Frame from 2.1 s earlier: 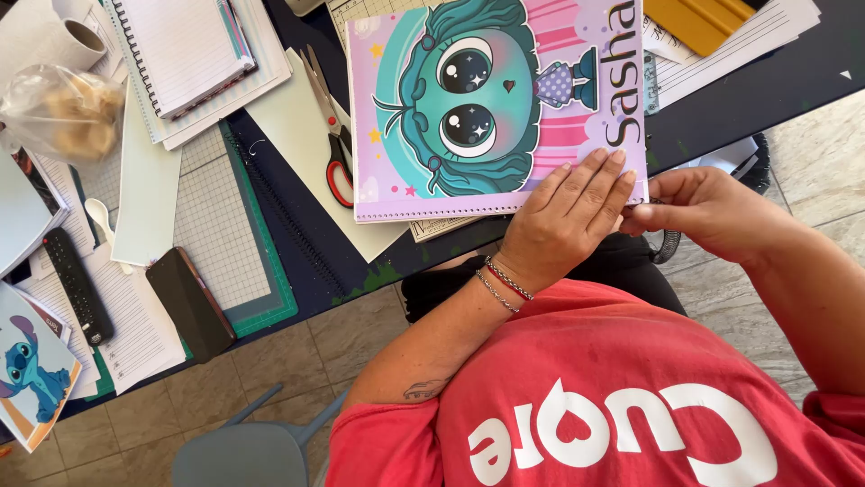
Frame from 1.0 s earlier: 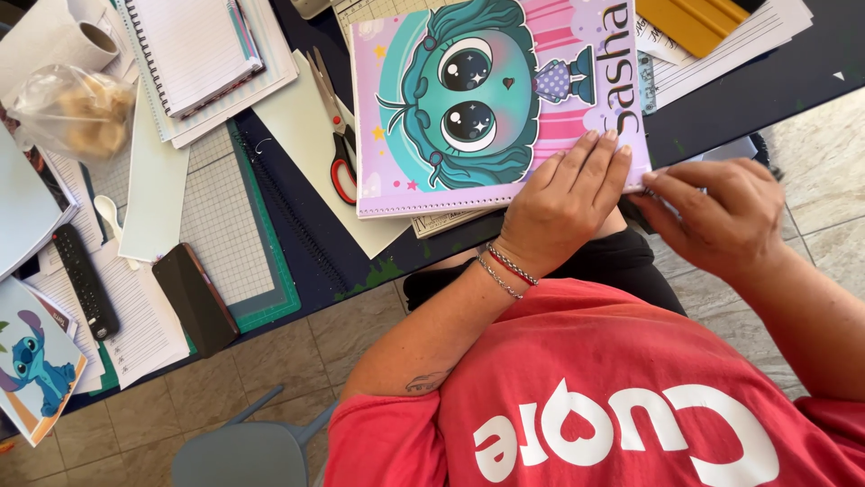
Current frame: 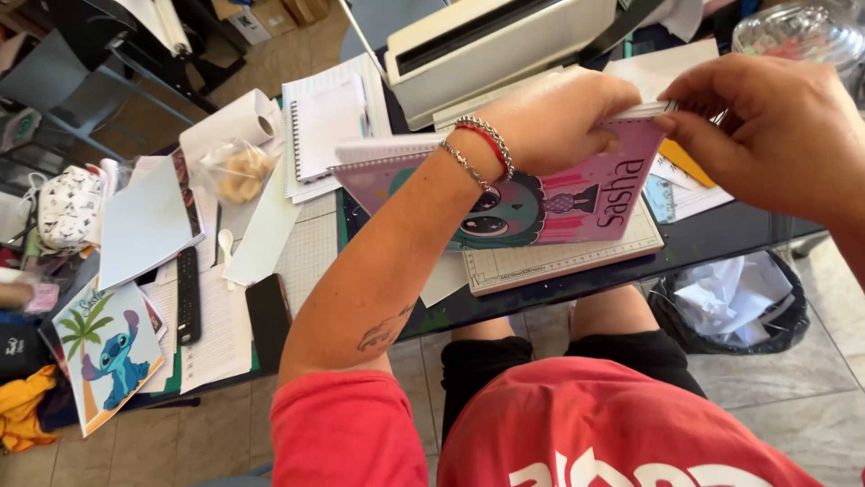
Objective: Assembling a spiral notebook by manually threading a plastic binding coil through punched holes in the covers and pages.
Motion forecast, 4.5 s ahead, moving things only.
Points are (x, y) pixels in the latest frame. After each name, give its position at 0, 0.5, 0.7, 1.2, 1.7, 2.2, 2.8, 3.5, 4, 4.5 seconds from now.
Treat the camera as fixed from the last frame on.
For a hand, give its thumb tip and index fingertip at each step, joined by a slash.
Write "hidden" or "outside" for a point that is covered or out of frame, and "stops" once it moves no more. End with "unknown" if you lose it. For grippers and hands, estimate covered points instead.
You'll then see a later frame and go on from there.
purple Sasha notebook covers and pages: (507, 200) (511, 211) (510, 212) (509, 208) (511, 208) (511, 209) (509, 210) stops
black plastic binding coil: (703, 110) (726, 130) (734, 121) (726, 118) (736, 122) (731, 133) (729, 129) (742, 129) stops
left hand: (607, 142)/(601, 133) (614, 162)/(606, 138) (611, 158)/(602, 141) (643, 145)/(619, 130) (653, 147)/(617, 146) (649, 161)/(621, 149) (648, 158)/(634, 142) (643, 153)/(625, 142) (639, 154)/(627, 136) (662, 146)/(635, 130)
right hand: (664, 121)/(678, 104) (672, 142)/(677, 111) (678, 138)/(673, 111) (669, 133)/(670, 105) (674, 137)/(679, 115) (677, 148)/(679, 129) (680, 144)/(676, 126) (701, 149)/(686, 113) (674, 147)/(669, 125) (678, 156)/(670, 113)

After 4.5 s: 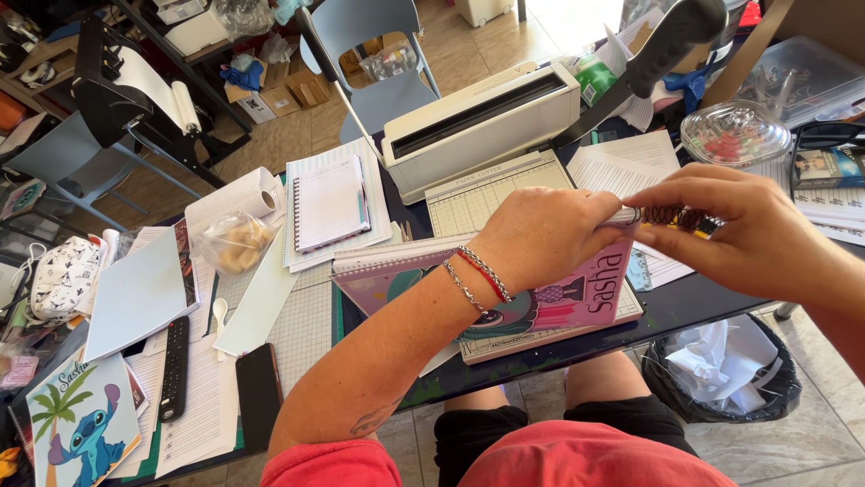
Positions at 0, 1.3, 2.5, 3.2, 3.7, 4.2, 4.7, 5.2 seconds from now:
purple Sasha notebook covers and pages: (495, 291) (502, 287) (502, 243) (505, 229) (514, 255) (515, 265) (518, 276) (518, 279)
black plastic binding coil: (687, 218) (675, 214) (678, 255) (680, 228) (689, 235) (699, 193) (730, 184) (722, 192)
left hand: (626, 229)/(602, 214) (608, 251)/(611, 186) (425, 259)/(405, 245) (433, 252)/(400, 227) (438, 285)/(394, 254) (452, 298)/(411, 268) (453, 306)/(424, 288) (453, 309)/(417, 315)
right hand: (640, 238)/(629, 203) (645, 229)/(655, 200) (628, 176)/(639, 149) (631, 181)/(623, 163) (649, 203)/(637, 186) (666, 213)/(655, 168) (691, 197)/(671, 176) (690, 208)/(673, 184)

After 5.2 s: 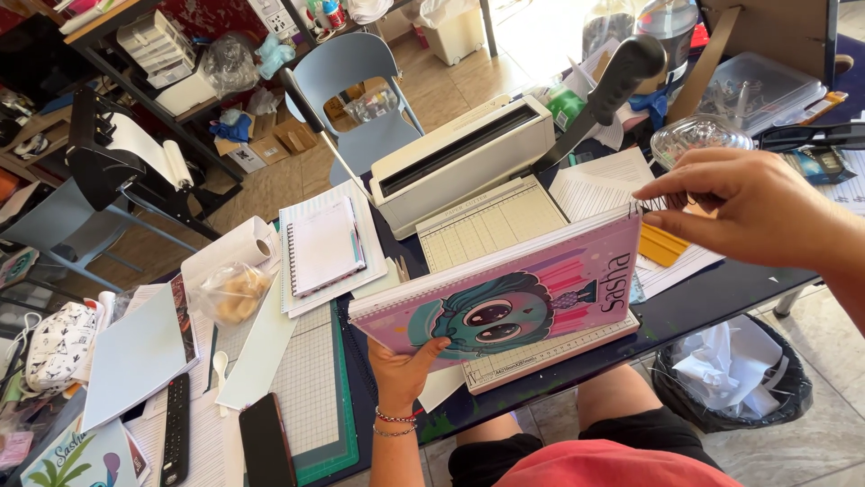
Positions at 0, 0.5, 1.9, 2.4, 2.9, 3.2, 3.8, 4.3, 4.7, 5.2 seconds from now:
purple Sasha notebook covers and pages: (506, 303) (509, 307) (505, 303) (505, 304) (501, 309) (507, 303) (491, 284) (500, 296) (501, 275) (485, 278)
black plastic binding coil: (683, 203) (672, 216) (646, 219) (650, 219) (563, 173) (522, 137) (486, 130) (534, 139) (568, 170) (585, 141)
left hand: (447, 339)/(413, 348) (450, 345)/(427, 331) (449, 339)/(426, 323) (450, 339)/(432, 338) (446, 357)/(421, 339) (449, 358)/(428, 346) (438, 340)/(391, 315) (449, 353)/(412, 322) (509, 299)/(508, 268) (545, 244)/(552, 221)
right hand: (656, 220)/(637, 200) (668, 224)/(657, 203) (640, 231)/(622, 214) (644, 229)/(628, 214) (639, 249)/(622, 221) (641, 242)/(626, 234) (609, 235)/(608, 215) (618, 238)/(607, 211) (602, 232)/(603, 212) (596, 235)/(598, 218)

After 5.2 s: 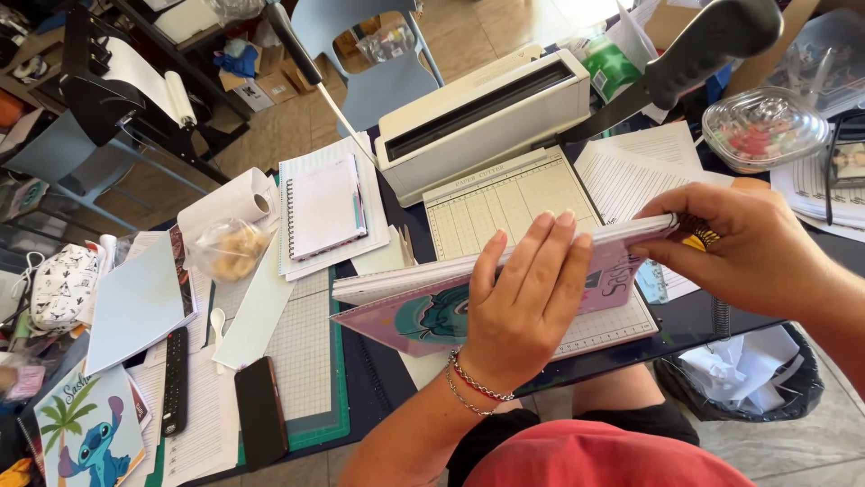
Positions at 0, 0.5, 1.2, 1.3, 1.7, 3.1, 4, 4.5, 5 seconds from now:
purple Sasha notebook covers and pages: (500, 288) (520, 281) (526, 308) (528, 309) (525, 309) (528, 304) (526, 298) (524, 298) (500, 323)
black plastic binding coil: (707, 238) (669, 218) (676, 381) (689, 378) (601, 415) (601, 415) (665, 402) (625, 400) (570, 404)
left hand: (577, 265)/(589, 239) (519, 286)/(499, 211) (509, 362)/(515, 367) (505, 372)/(510, 370) (573, 439)/(571, 428) (582, 427)/(577, 409) (634, 376)/(618, 345) (632, 357)/(613, 345) (630, 343)/(606, 347)
right hand: (636, 247)/(641, 227) (646, 252)/(652, 221) (647, 356)/(647, 348) (656, 369)/(640, 356) (569, 274)/(563, 249) (630, 304)/(624, 287) (658, 367)/(669, 360) (661, 356)/(664, 343) (661, 343)/(664, 326)

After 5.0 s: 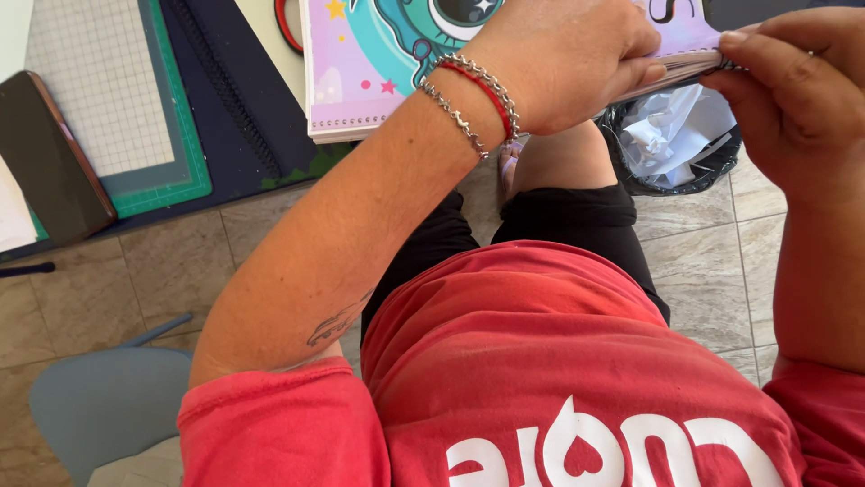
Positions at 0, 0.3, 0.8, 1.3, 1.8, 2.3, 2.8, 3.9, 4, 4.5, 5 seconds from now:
purple Sasha notebook covers and pages: (453, 34) (437, 43) (438, 50) (430, 54) (425, 56) (433, 47) outside (491, 27) (491, 29) (471, 40) (460, 41)
black plastic binding coil: (737, 62) (708, 82) (697, 96) (672, 88) (689, 94) (726, 92) (840, 109) (751, 120) (747, 122) (745, 121) (737, 121)
left hand: (659, 68)/(611, 81) (659, 74)/(610, 83) (626, 68)/(633, 78) (624, 53)/(630, 66) (623, 52)/(638, 58) (661, 49)/(715, 53) (673, 88)/(660, 99) (667, 91)/(663, 96) (669, 85)/(666, 92) (647, 80)/(644, 97) (641, 93)/(642, 100)
right hand: (707, 67)/(731, 34) (704, 74)/(726, 47) (688, 104)/(733, 63) (708, 85)/(720, 50) (714, 77)/(727, 47) (735, 70)/(733, 53) (720, 106)/(736, 80) (734, 94)/(739, 62) (733, 91)/(741, 59) (719, 82)/(735, 53) (685, 90)/(687, 99)

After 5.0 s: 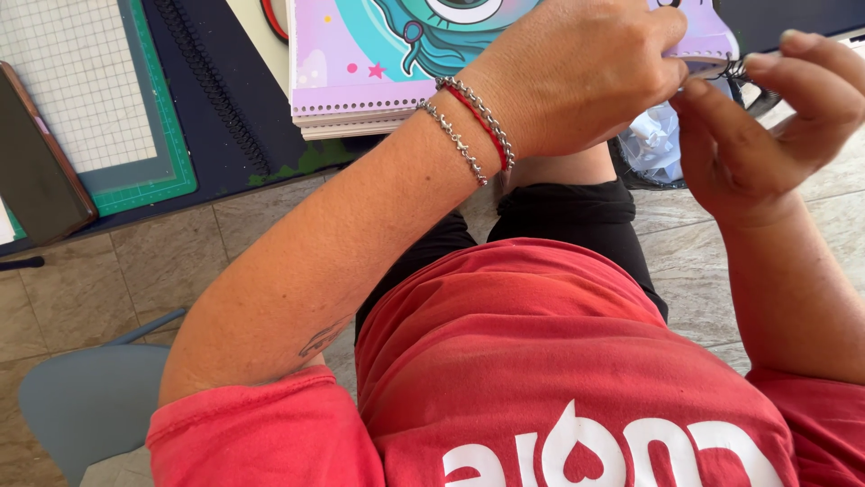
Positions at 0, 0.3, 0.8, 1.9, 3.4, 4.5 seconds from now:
purple Sasha notebook covers and pages: (453, 24) (463, 23) (469, 21) outside outside outside
black plastic binding coil: (761, 97) (751, 66) (719, 73) hidden (749, 66) (710, 90)
left hand: (641, 80)/(642, 87) (648, 71)/(639, 90) (639, 68)/(632, 103) (592, 107)/(695, 61) (621, 83)/(625, 57) (697, 48)/(699, 30)
right hand: (688, 76)/(689, 85) (697, 73)/(687, 83) (704, 65)/(737, 71) (662, 85)/(654, 107) (709, 92)/(755, 73) (732, 63)/(748, 38)

